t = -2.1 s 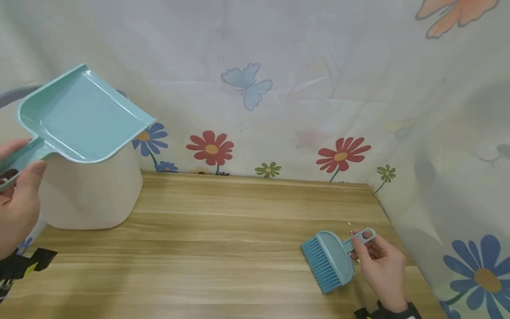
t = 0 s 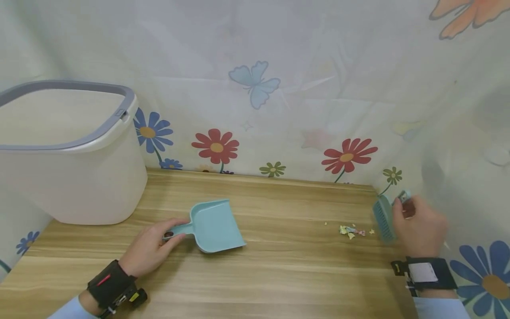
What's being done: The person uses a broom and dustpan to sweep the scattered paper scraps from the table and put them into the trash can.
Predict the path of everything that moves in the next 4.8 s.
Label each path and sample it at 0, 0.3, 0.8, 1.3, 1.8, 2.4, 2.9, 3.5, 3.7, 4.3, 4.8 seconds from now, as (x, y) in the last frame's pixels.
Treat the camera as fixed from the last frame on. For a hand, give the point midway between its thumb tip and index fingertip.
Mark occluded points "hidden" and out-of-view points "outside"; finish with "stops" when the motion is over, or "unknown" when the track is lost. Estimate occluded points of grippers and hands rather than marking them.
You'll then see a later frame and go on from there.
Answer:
light blue dustpan: (216, 227) (217, 230) (221, 227) (228, 232) (232, 236) (234, 238) (234, 238) (234, 238) stops
light blue hand broom: (386, 216) (386, 221) (341, 209) (291, 210) (293, 204) (274, 217) (278, 228) (303, 229) (298, 236) (277, 238) (263, 236)
pile of colorful paper scraps: (351, 231) (351, 231) (351, 231) (351, 231) (351, 231) (277, 234) (280, 239) (279, 237) (279, 237) (267, 237) (241, 241)
left hand: (195, 225) (196, 227) (201, 225) (208, 228) (212, 231) (213, 233) (213, 233) (213, 234) (214, 235) stops
right hand: (399, 201) (392, 209) (345, 210) (297, 210) (306, 201) (291, 219) (300, 229) (312, 212) (305, 216) (280, 215) (275, 209)

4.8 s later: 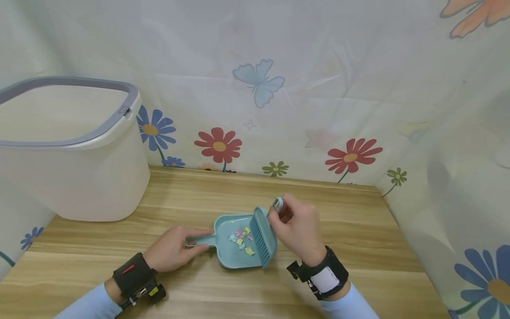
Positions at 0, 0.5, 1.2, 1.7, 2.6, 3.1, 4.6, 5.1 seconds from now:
light blue dustpan: (238, 241) (238, 241) (239, 243) (239, 243) (238, 240) (232, 218) hidden hidden
light blue hand broom: (265, 236) (277, 229) (264, 239) (276, 229) (341, 250) (352, 256) stops
pile of colorful paper scraps: (242, 240) (241, 241) (242, 241) (241, 242) (240, 239) (234, 218) hidden hidden
left hand: (217, 237) (217, 237) (217, 238) (218, 239) (217, 232) (207, 217) unknown
right hand: (277, 210) (284, 211) (269, 215) (297, 207) (372, 231) (385, 237) stops

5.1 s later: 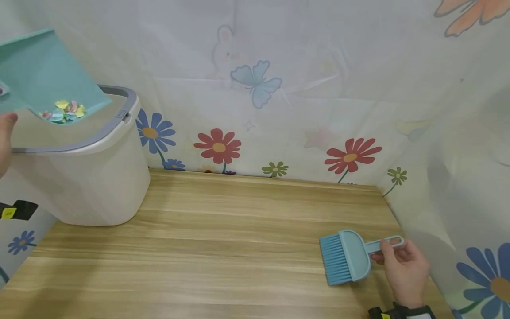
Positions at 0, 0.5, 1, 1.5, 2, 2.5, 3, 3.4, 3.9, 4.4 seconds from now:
light blue dustpan: hidden (68, 97) (73, 107) (79, 100) (85, 93) (184, 162) (228, 213) (236, 224) (241, 226) (247, 234)
light blue hand broom: (348, 256) (347, 257) (347, 256) (347, 256) (347, 256) (347, 256) (346, 256) (347, 256) (339, 254) (281, 223)
right hand: (383, 240) (382, 239) (382, 239) (382, 239) (382, 239) (382, 239) (382, 239) (382, 239) (369, 235) (290, 240)

